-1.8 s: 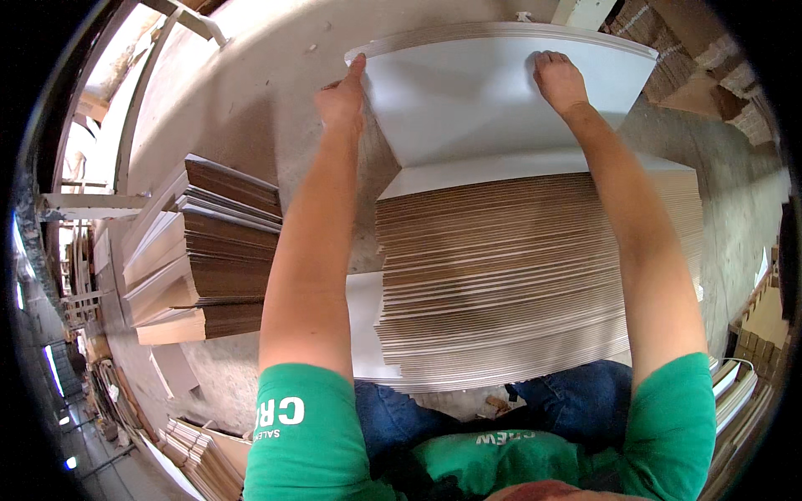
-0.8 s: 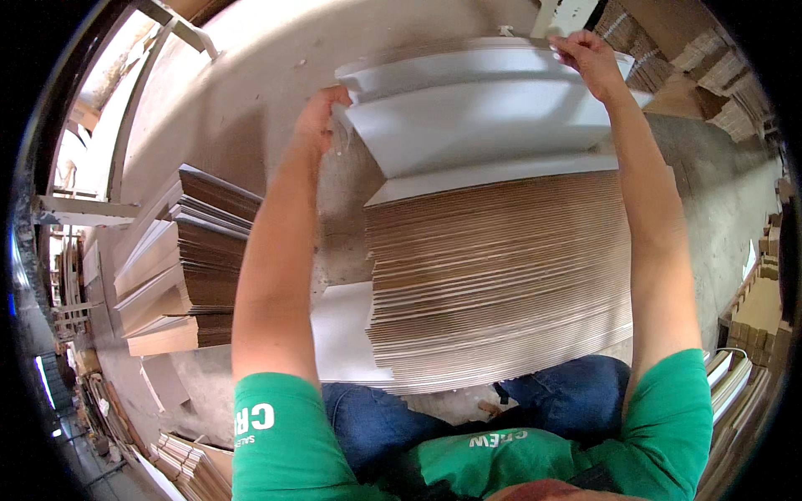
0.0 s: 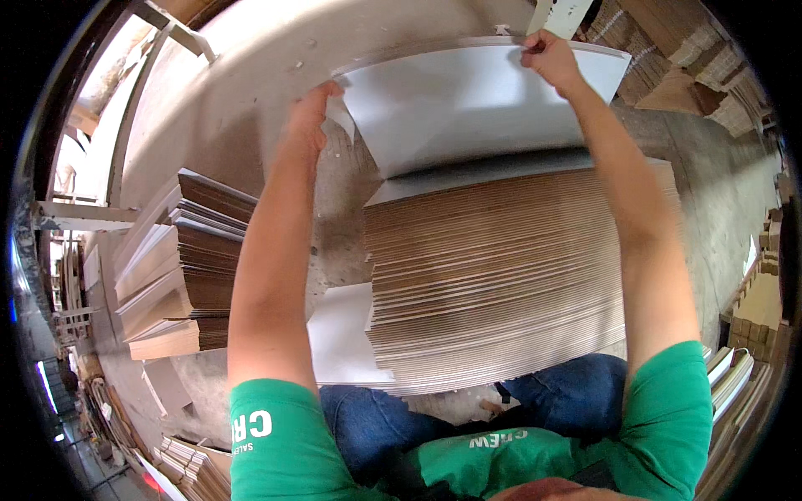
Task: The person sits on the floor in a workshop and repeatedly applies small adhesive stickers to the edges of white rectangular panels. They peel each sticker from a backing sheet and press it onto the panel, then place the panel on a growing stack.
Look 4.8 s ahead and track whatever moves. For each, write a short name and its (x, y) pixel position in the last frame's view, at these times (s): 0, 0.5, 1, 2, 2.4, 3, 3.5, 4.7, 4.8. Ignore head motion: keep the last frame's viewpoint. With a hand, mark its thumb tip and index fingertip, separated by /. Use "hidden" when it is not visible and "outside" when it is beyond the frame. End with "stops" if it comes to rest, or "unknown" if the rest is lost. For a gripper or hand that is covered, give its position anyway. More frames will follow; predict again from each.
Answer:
sheet of round stickers: (338, 115) (342, 115) (378, 249) (319, 89) (336, 116) (321, 89) (418, 243) (447, 286) (450, 280)
white rectangular panel: hidden (483, 56) (483, 56) (475, 104) (484, 132) (487, 168) hidden hidden hidden
white rectangular panel: hidden hidden hidden hidden (473, 78) (478, 108) hidden hidden hidden
left hand: (338, 88)/(330, 95) (341, 100)/(323, 101) (356, 245)/(344, 206) (340, 81)/(334, 96) (336, 90)/(332, 100) (339, 90)/(323, 94) (385, 251)/(359, 172) (383, 272)/(390, 235) (386, 270)/(393, 236)
right hand: (524, 58)/(529, 49) (568, 42)/(581, 53) (438, 194)/(434, 180) (503, 76)/(507, 68) (520, 45)/(525, 38) (531, 42)/(548, 46) (464, 206)/(442, 136) (515, 212)/(504, 205) (517, 206)/(505, 200)

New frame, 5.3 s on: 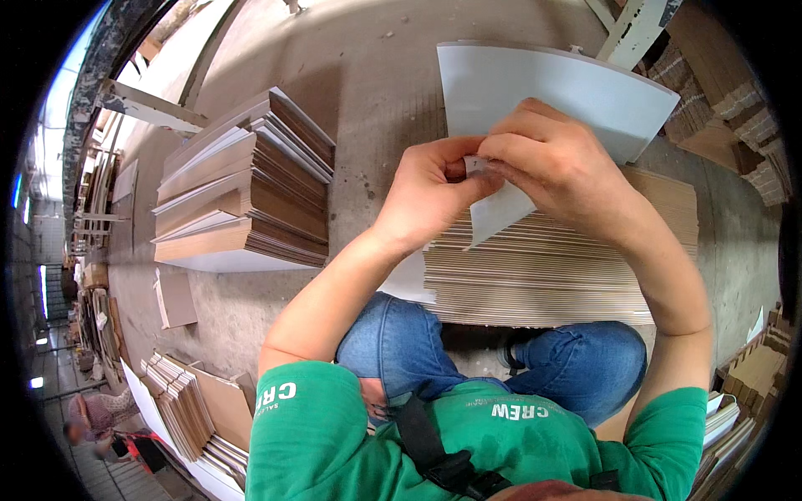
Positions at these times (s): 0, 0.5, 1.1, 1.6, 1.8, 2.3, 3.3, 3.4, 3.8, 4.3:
sheet of round stickers: (497, 204) (476, 192) (379, 46) (413, 79) (425, 93) (428, 87) (434, 75) (434, 78) (433, 91) (470, 141)
white rectangular panel: (554, 95) (554, 95) (554, 95) (546, 97) (547, 109) (540, 157) hidden hidden hidden hidden
white rectangular panel: hidden hidden hidden hidden (545, 64) (548, 101) (549, 97) (542, 150) (542, 150) hidden
left hand: (495, 178)/(496, 153) (480, 175)/(489, 139) (411, 57)/(402, 51) (437, 49)/(430, 57) (436, 52)/(431, 59) (441, 48)/(434, 57) (441, 48)/(428, 60) (445, 43)/(429, 56) (449, 58)/(437, 61) (449, 127)/(439, 92)
right hand: (508, 169)/(501, 151) (491, 171)/(490, 160) (566, 88)/(569, 86) (593, 67)/(602, 70) (583, 60)/(584, 57) (596, 74)/(607, 70) (591, 70)/(594, 64) (579, 70)/(580, 63) (609, 71)/(621, 70) (559, 97)/(558, 114)

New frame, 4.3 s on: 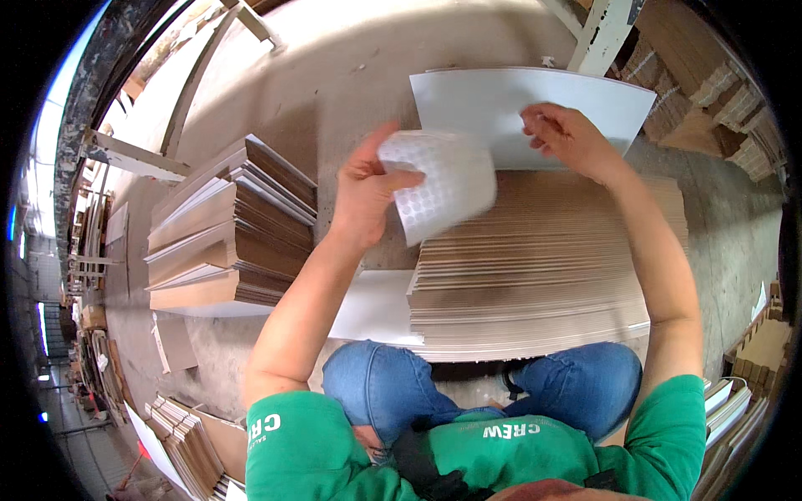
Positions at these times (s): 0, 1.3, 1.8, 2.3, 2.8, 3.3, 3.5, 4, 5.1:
sheet of round stickers: (441, 182) (355, 79) (409, 104) (415, 105) (420, 107) (411, 101) (379, 147) (332, 280) (310, 272)
white rectangular panel: (529, 115) (529, 115) (525, 123) (536, 174) hidden hidden hidden hidden hidden
white rectangular panel: hidden hidden (517, 76) (537, 119) (529, 116) (529, 168) (529, 168) (529, 168) hidden
left hand: (418, 170)/(406, 133) (388, 84)/(382, 87) (414, 78)/(409, 89) (436, 69)/(421, 83) (431, 85)/(417, 83) (425, 93)/(416, 96) (399, 158)/(390, 152) (330, 297)/(321, 283) (360, 294)/(344, 284)
right hand: (529, 121)/(531, 137) (529, 99)/(530, 97) (568, 69)/(576, 72) (551, 90)/(559, 82) (560, 83)/(561, 75) (597, 77)/(607, 73) (580, 89)/(586, 83) (559, 81)/(568, 70) (631, 297)/(636, 289)

